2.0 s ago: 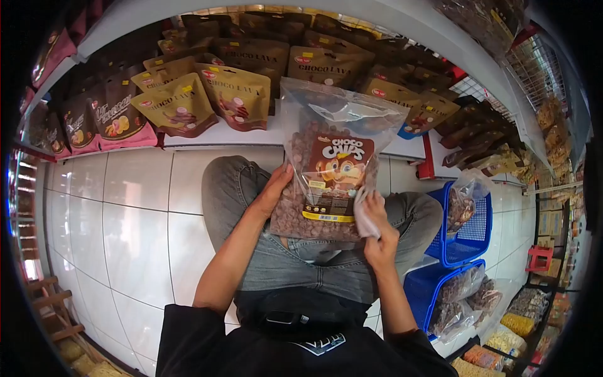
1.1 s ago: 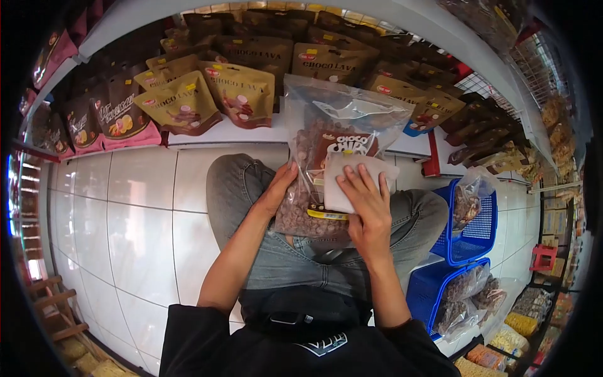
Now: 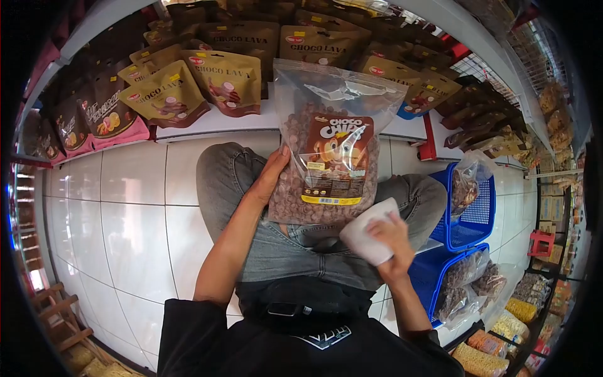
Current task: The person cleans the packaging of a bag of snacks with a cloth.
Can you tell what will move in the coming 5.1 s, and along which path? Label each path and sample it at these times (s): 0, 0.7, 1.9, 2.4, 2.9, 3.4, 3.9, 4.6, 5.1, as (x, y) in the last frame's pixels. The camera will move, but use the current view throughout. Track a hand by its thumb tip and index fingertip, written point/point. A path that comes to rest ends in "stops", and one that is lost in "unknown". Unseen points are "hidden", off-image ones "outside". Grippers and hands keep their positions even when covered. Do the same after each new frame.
clear bag of Choco Chips: (331, 144) (331, 148) (327, 140) (328, 141) (331, 146) (333, 149) (333, 168) (377, 204) (452, 226)
folded white cloth: (369, 233) (365, 210) (301, 191) (314, 235) (406, 158) (363, 222) (423, 169) (428, 163) (462, 173)
left hand: (284, 147)/(302, 144) (284, 147)/(302, 147) (271, 139)/(305, 148) (275, 140)/(302, 139) (281, 148)/(303, 145) (280, 155)/(300, 151) (252, 188)/(279, 155) (474, 248)/(509, 153) (458, 174)/(463, 172)
right hand: (379, 240)/(371, 229) (374, 228)/(363, 207) (308, 216)/(282, 192) (321, 250)/(302, 239) (401, 182)/(404, 160) (376, 245)/(366, 222) (418, 175)/(411, 161) (427, 188)/(417, 187) (446, 197)/(468, 175)

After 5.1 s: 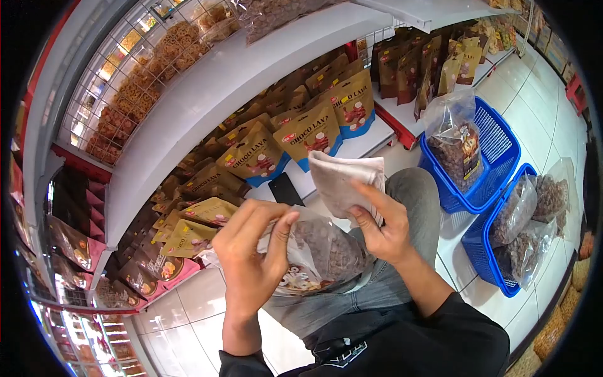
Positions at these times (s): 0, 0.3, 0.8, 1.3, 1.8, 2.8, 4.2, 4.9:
clear bag of Choco Chips: (314, 253) (292, 250) (289, 254) (281, 257) (274, 252) (277, 259) (300, 236) (348, 195)
folded white cloth: (347, 184) (320, 238) (348, 240) (322, 194) (327, 239) (242, 202) (202, 272) (259, 266)
left hand: (290, 215)/(287, 213) (276, 211)/(268, 213) (254, 214)/(247, 218) (251, 216)/(246, 218) (231, 223)/(228, 227) (252, 237)/(239, 212) (209, 284)/(200, 275) (268, 265)/(257, 252)
right hand: (348, 213)/(351, 181) (347, 255)/(320, 232) (360, 261)/(348, 235) (330, 224)/(317, 201) (351, 254)/(320, 235) (269, 230)/(263, 223) (347, 174)/(324, 162) (423, 162)/(413, 131)

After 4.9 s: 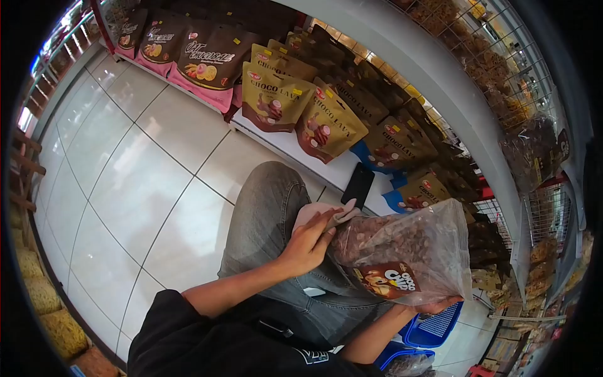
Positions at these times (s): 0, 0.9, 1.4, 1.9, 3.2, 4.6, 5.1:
clear bag of Choco Chips: (400, 254) (406, 258) (398, 258) (410, 270) (406, 266) (398, 265) (390, 259)
folded white cloth: (322, 218) (370, 224) (326, 215) (378, 237) (358, 234) (372, 236) (400, 216)
left hand: (333, 230)/(338, 210) (369, 249)/(382, 221) (330, 227)/(337, 210) (374, 269)/(392, 242) (354, 262)/(368, 235) (365, 262)/(382, 237) (358, 244)/(374, 220)
right hand: (456, 301)/(467, 285) (458, 300)/(464, 282) (456, 303)/(464, 285) (457, 305)/(462, 284) (456, 303)/(462, 288) (448, 302)/(450, 280) (445, 299)/(445, 275)

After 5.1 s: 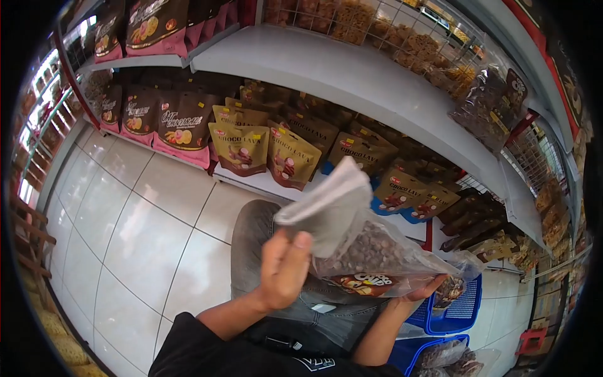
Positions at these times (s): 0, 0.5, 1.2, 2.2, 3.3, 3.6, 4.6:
clear bag of Choco Chips: (377, 256) (356, 247) (344, 254) (408, 262) (361, 263) (372, 266) (345, 220)
folded white cloth: (330, 207) (409, 292) (413, 292) (413, 286) (410, 276) (414, 298) (421, 229)
left hand: (299, 235)/(312, 216) (387, 301)/(406, 285) (387, 301)/(409, 279) (396, 264)/(391, 258) (322, 239)/(320, 239) (309, 231)/(321, 233) (288, 183)/(324, 193)
right hand: (444, 278)/(435, 256) (429, 284)/(424, 264) (399, 297)/(419, 282) (431, 276)/(432, 271) (432, 271)/(433, 258) (434, 291)/(432, 278) (456, 221)/(450, 205)

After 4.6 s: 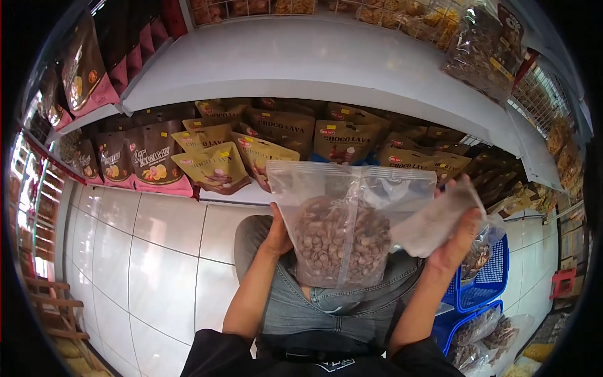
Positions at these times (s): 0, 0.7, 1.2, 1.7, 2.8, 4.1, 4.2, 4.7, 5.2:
clear bag of Choco Chips: (345, 224) (343, 217) (341, 211) (338, 211) (339, 213) (339, 217) (340, 217) (344, 215) (352, 221)
folded white cloth: (435, 221) (377, 198) (326, 258) (322, 211) (319, 190) (375, 211) (371, 229) (361, 270) (366, 274)
left hand: (269, 201)/(315, 196) (306, 233)/(309, 202) (301, 227)/(314, 200) (292, 217)/(313, 203) (287, 213)/(309, 200) (304, 248)/(309, 194) (304, 247)/(311, 194) (308, 264)/(314, 204) (333, 270)/(327, 217)
right hand: (476, 208)/(465, 184) (385, 227)/(388, 195) (328, 281)/(310, 263) (336, 232)/(305, 210) (336, 214)/(305, 188) (384, 232)/(362, 209) (376, 247)/(356, 228) (361, 282)/(347, 272) (374, 293)/(367, 274)

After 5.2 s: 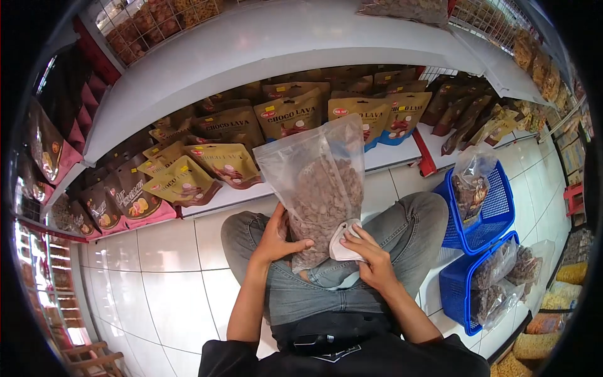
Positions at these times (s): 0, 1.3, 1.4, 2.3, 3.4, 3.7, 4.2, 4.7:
clear bag of Choco Chips: (317, 191) (302, 190) (307, 193) (319, 199) (321, 199) (322, 198) (315, 193) (321, 202)
folded white cloth: (347, 241) (333, 209) (342, 222) (385, 181) (345, 257) (334, 262) (289, 245) (304, 278)
left hand: (312, 245)/(293, 195) (272, 233)/(287, 214) (274, 234)/(288, 213) (276, 235)/(288, 214) (290, 230)/(295, 211) (280, 224)/(298, 211) (275, 215)/(304, 213) (277, 213)/(300, 205)
right hand: (363, 258)/(346, 241) (356, 230)/(324, 212) (358, 242)/(329, 228) (389, 196)/(387, 175) (352, 272)/(330, 264) (345, 275)/(324, 269) (302, 263)/(278, 253) (316, 296)/(300, 287)

